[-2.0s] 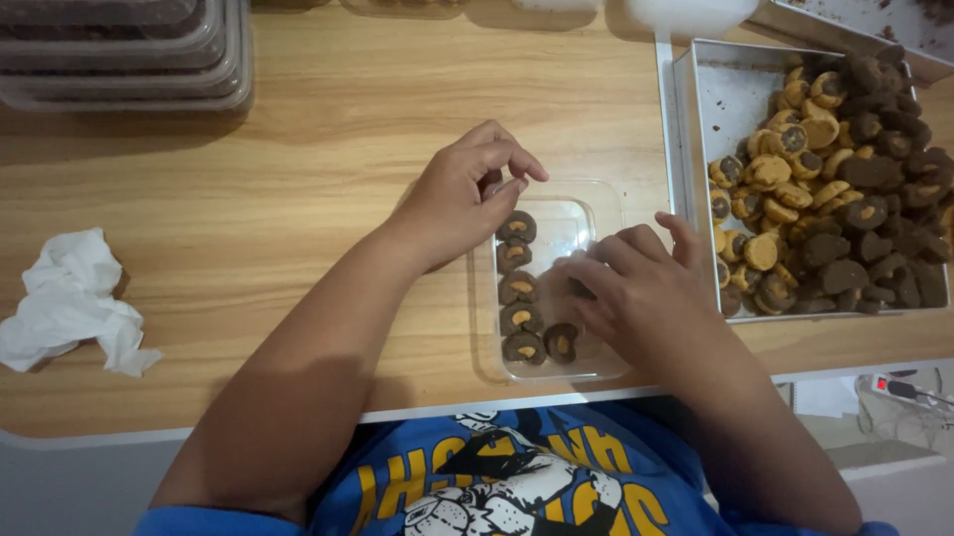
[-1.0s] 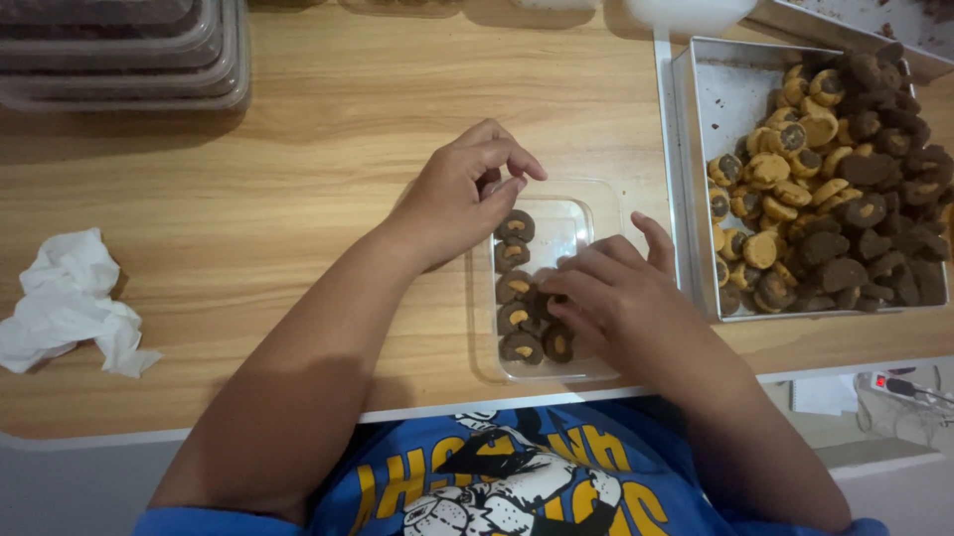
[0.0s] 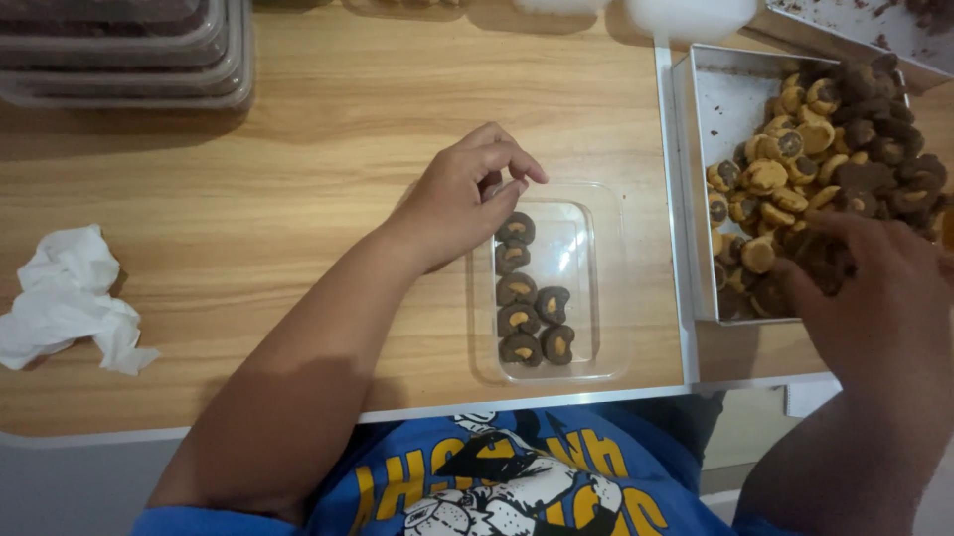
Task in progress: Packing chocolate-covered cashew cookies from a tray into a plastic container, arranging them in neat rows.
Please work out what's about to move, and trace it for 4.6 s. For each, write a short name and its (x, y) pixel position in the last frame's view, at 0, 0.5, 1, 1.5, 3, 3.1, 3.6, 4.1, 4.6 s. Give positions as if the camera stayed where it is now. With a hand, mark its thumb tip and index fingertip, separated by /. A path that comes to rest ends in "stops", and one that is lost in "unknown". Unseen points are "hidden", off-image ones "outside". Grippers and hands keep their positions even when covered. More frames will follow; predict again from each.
chocolate cashew cookie: (805, 247) (591, 242) (545, 266) stops
chocolate cashew cookie: hidden hidden hidden hidden (580, 236) (567, 237) (543, 236) (551, 232) (551, 232)
right hand: (781, 267)/(823, 216) (599, 268)/(575, 227) (550, 260)/(534, 252) (715, 197)/(696, 169) (579, 253)/(570, 240) (566, 240)/(566, 240) (556, 247)/(549, 231) (834, 251)/(848, 227) (779, 265)/(801, 239)

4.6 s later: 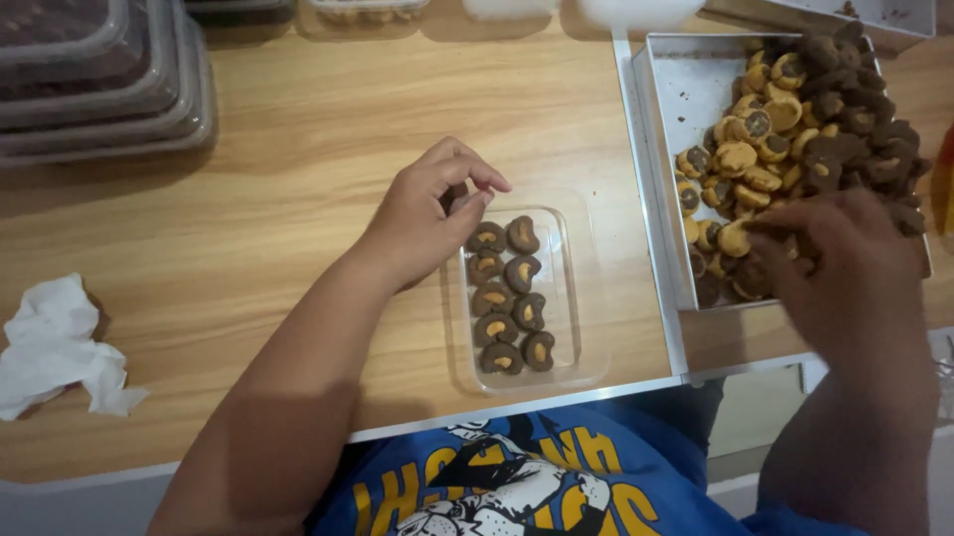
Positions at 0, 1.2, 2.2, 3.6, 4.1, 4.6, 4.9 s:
chocolate cashew cookie: (763, 234) (556, 229) stops
chocolate cashew cookie: hidden hidden (775, 246) (566, 281) (554, 275) (553, 269) (556, 264)
right hand: (757, 246)/(776, 218) (701, 224)/(688, 193) (791, 266)/(791, 230) (564, 292)/(572, 272) (562, 276)/(573, 291) (569, 273)/(571, 278) (667, 247)/(666, 235)

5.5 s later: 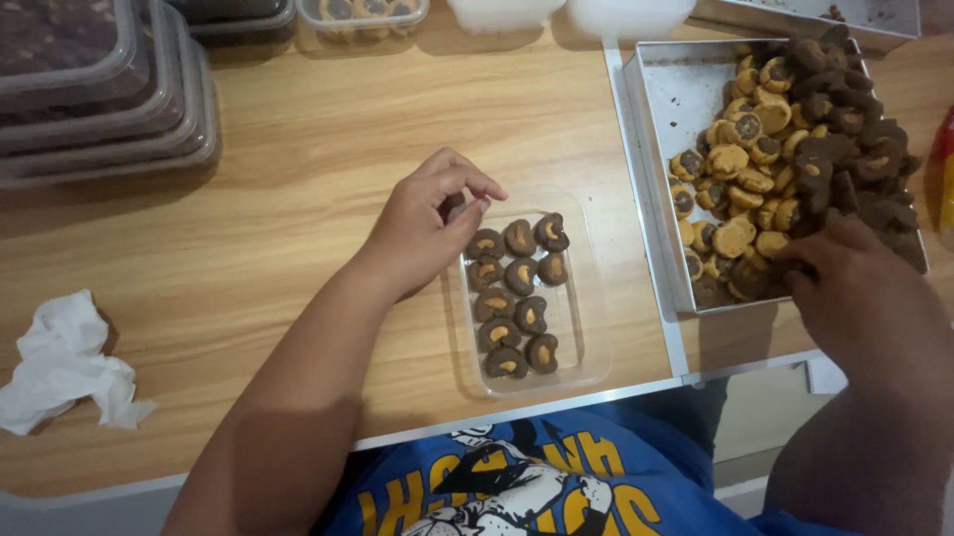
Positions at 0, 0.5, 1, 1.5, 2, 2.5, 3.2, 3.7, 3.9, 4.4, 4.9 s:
chocolate cashew cookie: (784, 268) (682, 248) (562, 306) (561, 304) (559, 293) stops
chocolate cashew cookie: hidden hidden hidden hidden hidden (861, 231) (702, 235) (564, 337) stops
right hand: (798, 274)/(785, 255) (690, 272)/(697, 233) (576, 298)/(543, 294) (563, 325)/(557, 300) (836, 223)/(878, 203) (838, 227)/(851, 223) (727, 243)/(726, 217) (586, 372)/(570, 364) (591, 345)/(573, 329) (569, 341)/(588, 334) (567, 354)/(595, 332)

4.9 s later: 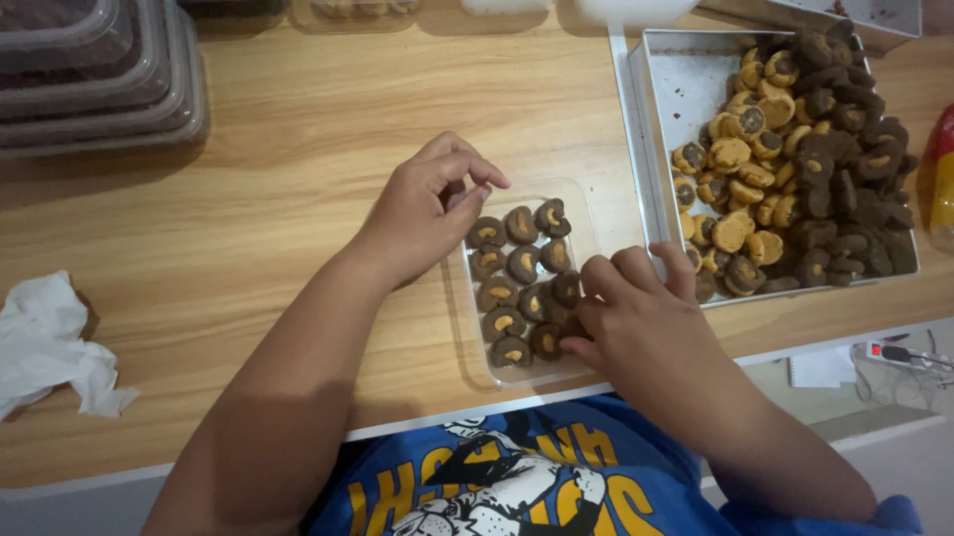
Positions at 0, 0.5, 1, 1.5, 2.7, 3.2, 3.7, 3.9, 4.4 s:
chocolate cashew cookie: hidden hidden hidden hidden (767, 167) (516, 239) (487, 240) (485, 237) (487, 231)
right hand: (566, 349)/(594, 327) (573, 313)/(587, 325) (577, 340)/(568, 322) (565, 334)/(589, 322) (760, 182)/(785, 153) (511, 250)/(512, 231) (488, 250)/(492, 235) (488, 252)/(495, 233) (820, 192)/(847, 191)

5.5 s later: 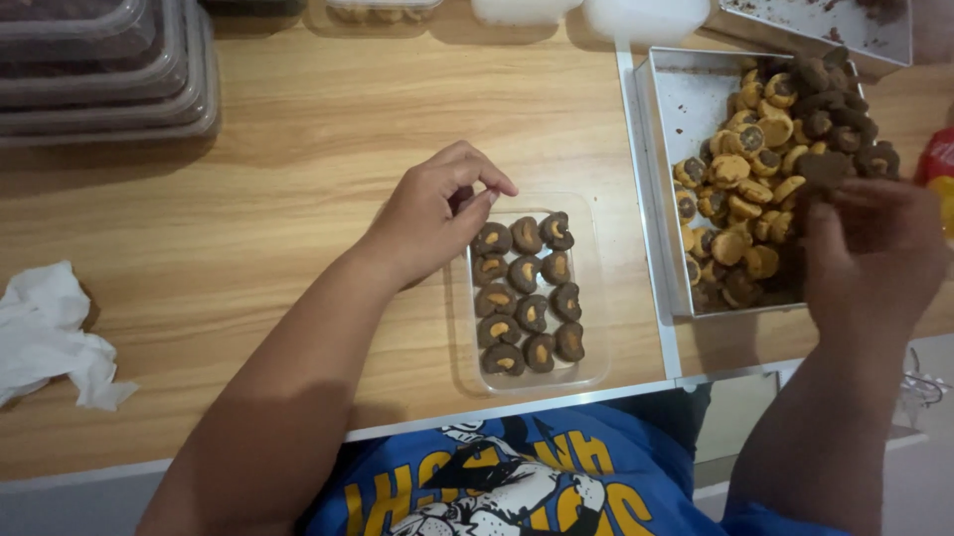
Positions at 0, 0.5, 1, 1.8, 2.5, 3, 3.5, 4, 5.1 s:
chocolate cashew cookie: (824, 170) (537, 275) (502, 258) (492, 259) stops
chocolate cashew cookie: hidden hidden hidden (811, 209) (532, 286) (496, 294) stops
chocolate cashew cookie: hidden hidden hidden hidden hidden hidden hidden (760, 177) (497, 326)
right hand: (823, 204)/(848, 188) (552, 286)/(551, 256) (497, 265)/(505, 247) (811, 226)/(827, 215) (551, 293)/(535, 278) (509, 287)/(505, 272) (852, 169)/(843, 137) (772, 195)/(762, 173) (913, 157)/(932, 144)

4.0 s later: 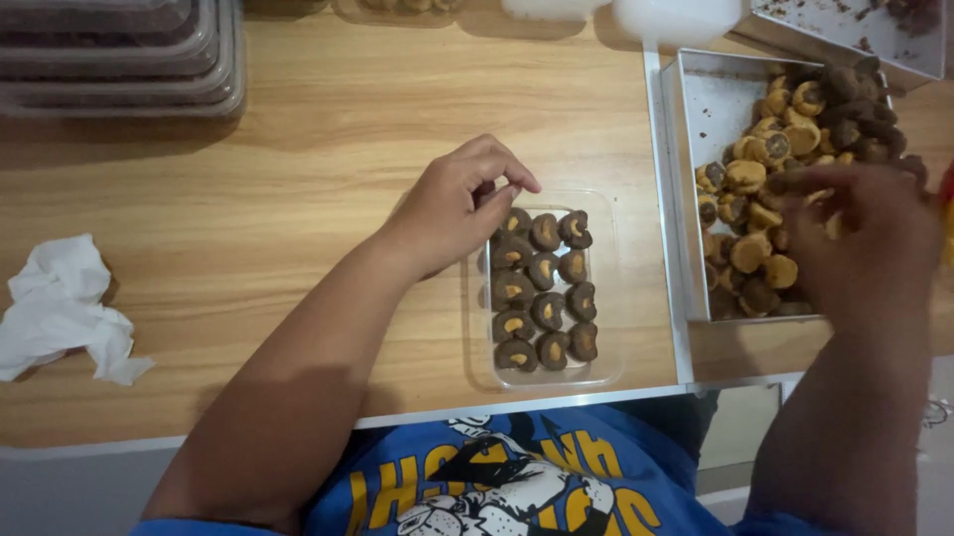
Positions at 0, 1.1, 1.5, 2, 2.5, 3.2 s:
chocolate cashew cookie: (787, 183) (513, 321) stops
chocolate cashew cookie: hidden hidden (889, 164) (518, 357) stops
right hand: (798, 201)/(789, 179) (947, 169)/outside (887, 173)/(910, 171) (533, 366)/(538, 357) (530, 368)/(536, 348) (843, 223)/(883, 192)

